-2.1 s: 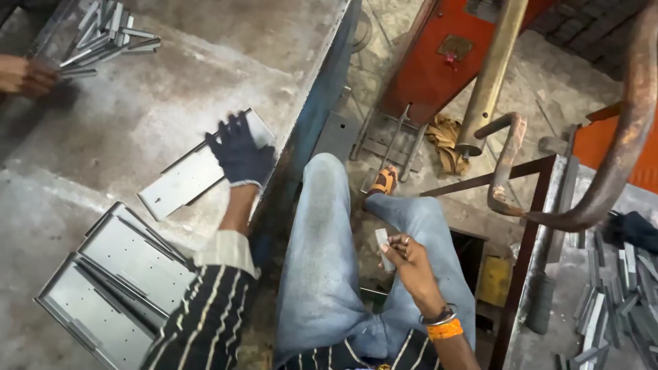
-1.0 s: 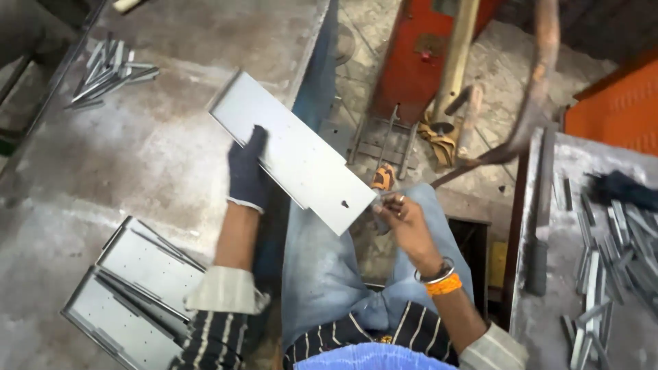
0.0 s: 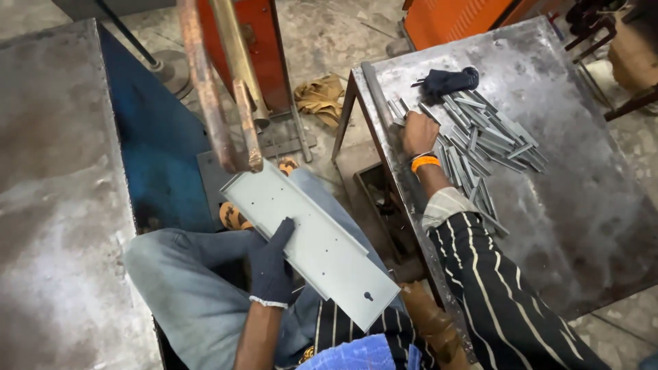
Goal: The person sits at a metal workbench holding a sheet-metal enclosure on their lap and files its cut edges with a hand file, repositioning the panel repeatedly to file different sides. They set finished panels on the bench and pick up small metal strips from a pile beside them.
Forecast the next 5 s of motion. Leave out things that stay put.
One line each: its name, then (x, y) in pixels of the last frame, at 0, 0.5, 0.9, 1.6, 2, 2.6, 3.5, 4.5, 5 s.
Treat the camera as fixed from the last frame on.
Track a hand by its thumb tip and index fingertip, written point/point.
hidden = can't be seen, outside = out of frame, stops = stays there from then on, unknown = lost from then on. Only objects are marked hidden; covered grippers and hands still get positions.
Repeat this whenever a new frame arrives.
grey sheet-metal panel with keyhole: (311, 243) (302, 238) (299, 236) (279, 245) (270, 247) (240, 262) (216, 266) (220, 257) (220, 247)
small flat metal file piece: hidden hidden (400, 170) (297, 232) (294, 229) (289, 224) (276, 219) (281, 202) (277, 201)
small narrow metal strip: hidden (421, 147) (411, 158) (332, 203) (270, 238) (271, 207) (260, 207) (265, 183) (259, 176)
left hand: (289, 223)/(287, 214) (280, 223)/(276, 212) (281, 222)/(274, 208) (281, 239)/(282, 226) (275, 243)/(277, 232) (248, 255)/(245, 235) (241, 255)/(225, 236) (220, 230)/(215, 202) (213, 211)/(209, 182)
right hand: (404, 125)/(408, 123) (423, 158)/(434, 152) (400, 171)/(400, 174) (300, 232)/(301, 224) (285, 251)/(278, 237) (282, 231)/(282, 204) (270, 233)/(270, 202) (265, 210)/(297, 214) (263, 203)/(276, 178)

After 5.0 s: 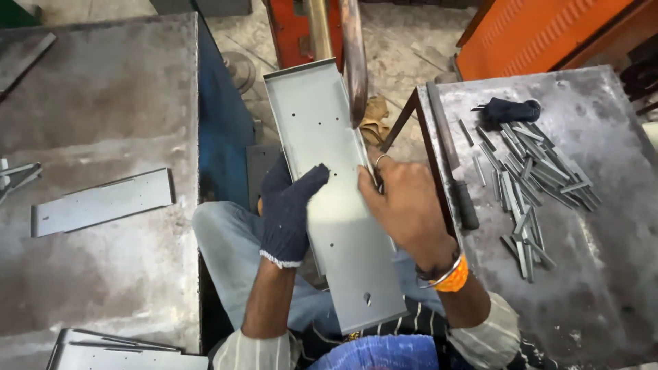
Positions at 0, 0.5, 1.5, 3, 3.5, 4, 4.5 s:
grey sheet-metal panel with keyhole: (335, 195) (324, 161) (267, 225) (127, 364) stops
grey sheet-metal panel with keyhole: (101, 202) (101, 202) (101, 202) (147, 198) (165, 232) (150, 221) (318, 224)
small flat metal file piece: (371, 172) (373, 167) hidden (237, 260) (239, 252) (309, 203) (458, 182)
small narrow metal strip: (360, 147) (359, 133) hidden hidden hidden hidden hidden
left hand: (320, 169)/(316, 146) (314, 135)/(314, 118) (226, 221)/(226, 210) (195, 187)/(154, 163) (196, 224)/(150, 229) (155, 215)/(163, 210) (282, 195)/(293, 187)
right hand: (361, 171)/(372, 152) (365, 172)/(364, 136) (257, 205)/(277, 207) (243, 266)/(264, 269) (244, 256)/(261, 263) (318, 207)/(315, 204) (442, 187)/(452, 180)

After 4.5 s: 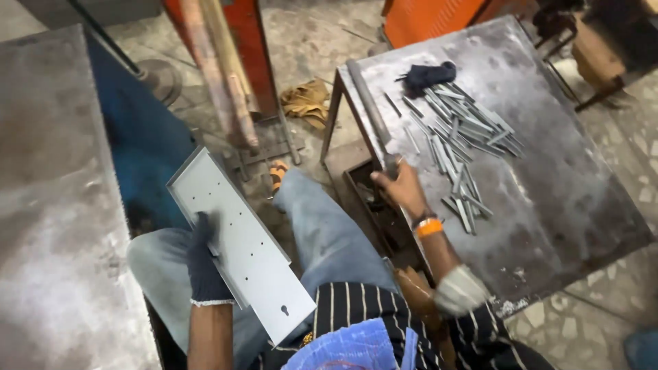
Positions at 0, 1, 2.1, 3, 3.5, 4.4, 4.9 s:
grey sheet-metal panel with keyhole: (242, 245) (286, 235) (276, 229) (241, 243) (236, 223) (248, 224) (255, 219)
small flat metal file piece: (391, 168) hidden (291, 207) (283, 214) (279, 204) (285, 192) (285, 183)
small narrow metal strip: (412, 141) (424, 146) hidden (266, 200) (258, 183) (262, 172) (266, 159)
left hand: (200, 220)/(215, 208) (257, 214)/(263, 211) (274, 232)/(273, 220) (243, 244)/(246, 229) (246, 225)/(229, 206) (238, 207)/(231, 193) (240, 198)/(233, 182)
right hand: (376, 175)/(385, 166) (423, 157)/(431, 158) (290, 213)/(296, 207) (280, 223)/(282, 204) (270, 203)/(267, 174) (272, 194)/(298, 206) (273, 185)/(291, 185)

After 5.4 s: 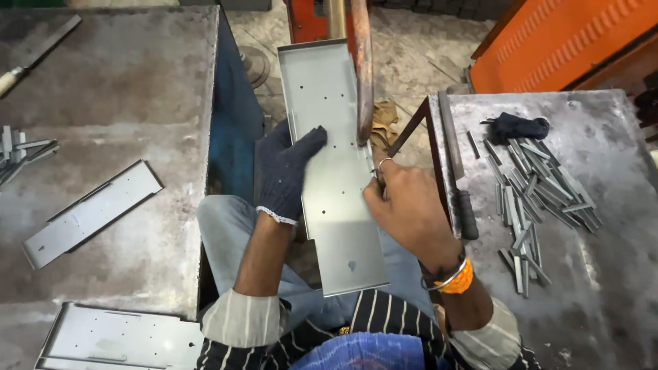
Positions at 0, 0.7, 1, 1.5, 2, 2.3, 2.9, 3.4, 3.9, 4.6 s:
grey sheet-metal panel with keyhole: (333, 168) (341, 173) (298, 196) (183, 330) (140, 344) (130, 340) stops
grey sheet-metal panel with keyhole: (93, 214) (93, 214) (93, 214) (93, 214) (93, 214) (93, 214) (145, 227) (158, 220) (210, 202) (401, 236)
small flat metal file piece: (377, 177) (348, 193) (337, 200) (212, 342) (214, 332) (201, 310) (222, 262) (229, 255) (306, 206) hidden
small narrow metal strip: (364, 139) (367, 153) (313, 167) hidden hidden hidden hidden hidden hidden hidden
small narrow metal strip: (473, 144) (473, 144) (473, 144) (473, 144) (473, 144) (473, 144) (473, 144) (473, 144) (473, 144) (498, 142)
left hand: (321, 130)/(322, 119) (322, 158)/(324, 146) (274, 195)/(271, 174) (143, 349)/(128, 351) (133, 350)/(100, 359) (140, 292)/(108, 289) (191, 228)/(169, 213) (191, 221)/(134, 203) (184, 187)/(187, 181) (387, 207)/(384, 198)
right hand: (370, 180)/(376, 167) (375, 199)/(389, 207) (315, 204)/(336, 202) (220, 348)/(241, 338) (220, 341)/(240, 334) (213, 315)/(224, 315) (232, 266)/(235, 269) (238, 257)/(241, 260) (316, 211)/(311, 206) (491, 154)/(501, 158)

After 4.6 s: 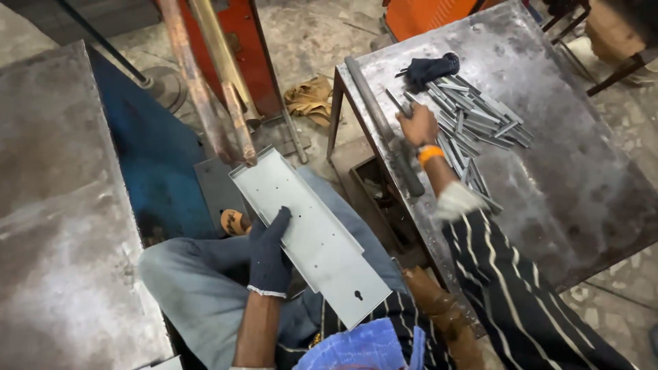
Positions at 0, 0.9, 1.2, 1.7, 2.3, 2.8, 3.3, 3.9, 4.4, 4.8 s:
grey sheet-metal panel with keyhole: (311, 236) (274, 232) (262, 243) (257, 245) (217, 247) (207, 244) (215, 245) (220, 250) (192, 220) (180, 204)
small flat metal file piece: hidden (293, 245) (279, 240) (258, 248) (262, 209) (259, 211) (268, 205) (271, 203) (264, 203) (260, 193)
small narrow metal strip: (396, 102) hidden hidden (250, 246) (244, 200) (239, 194) (247, 187) (248, 187) (225, 169) (214, 152)
left hand: (285, 213)/(285, 203) (267, 235)/(265, 221) (261, 242)/(258, 230) (257, 247)/(257, 236) (230, 249)/(217, 226) (220, 233)/(209, 213) (215, 227)/(211, 209) (216, 225)/(212, 206) (191, 190)/(188, 173) (177, 173)/(177, 156)
right hand: (395, 115)/(407, 115) (295, 246)/(298, 235) (270, 256)/(278, 234) (266, 254)/(257, 242) (259, 221)/(266, 207) (251, 216)/(249, 187) (256, 209)/(261, 181) (257, 205)/(281, 207) (256, 211)/(251, 173) (248, 195)/(259, 184)

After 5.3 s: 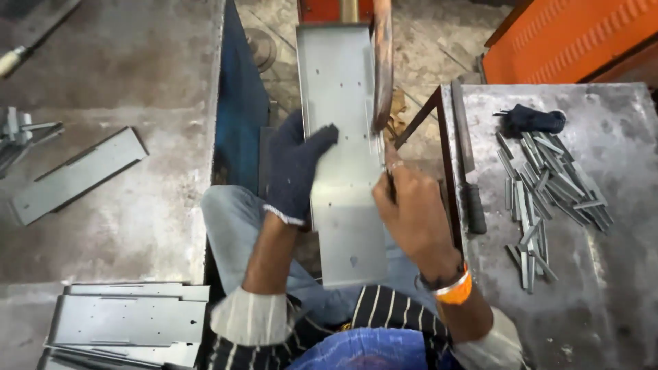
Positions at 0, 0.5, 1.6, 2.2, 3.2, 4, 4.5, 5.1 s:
grey sheet-metal panel with keyhole: (344, 156) (326, 180) (119, 341) (96, 335) (96, 335) hidden hidden hidden
grey sheet-metal panel with keyhole: (78, 176) (78, 176) (78, 176) (78, 176) (183, 193) (309, 195) (364, 214) (359, 209)
small flat metal file piece: (390, 182) (374, 197) (240, 276) (258, 254) (266, 229) (407, 199) hidden hidden
small narrow metal strip: (373, 128) (357, 141) hidden hidden hidden hidden hidden hidden
small narrow metal strip: hidden hidden hidden hidden hidden hidden (508, 177) (498, 150)
left hand: (333, 138)/(331, 121) (314, 165)/(309, 138) (134, 353)/(108, 355) (144, 205)/(108, 190) (212, 191)/(163, 170) (289, 184)/(291, 176) (344, 191)/(340, 182) (338, 192)/(334, 183)
right hand: (382, 179)/(392, 183) (366, 200)/(370, 172) (247, 283)/(264, 277) (266, 255)/(262, 248) (277, 232)/(274, 228) (395, 206)/(399, 201) (492, 185)/(502, 194) (481, 149)/(496, 144)

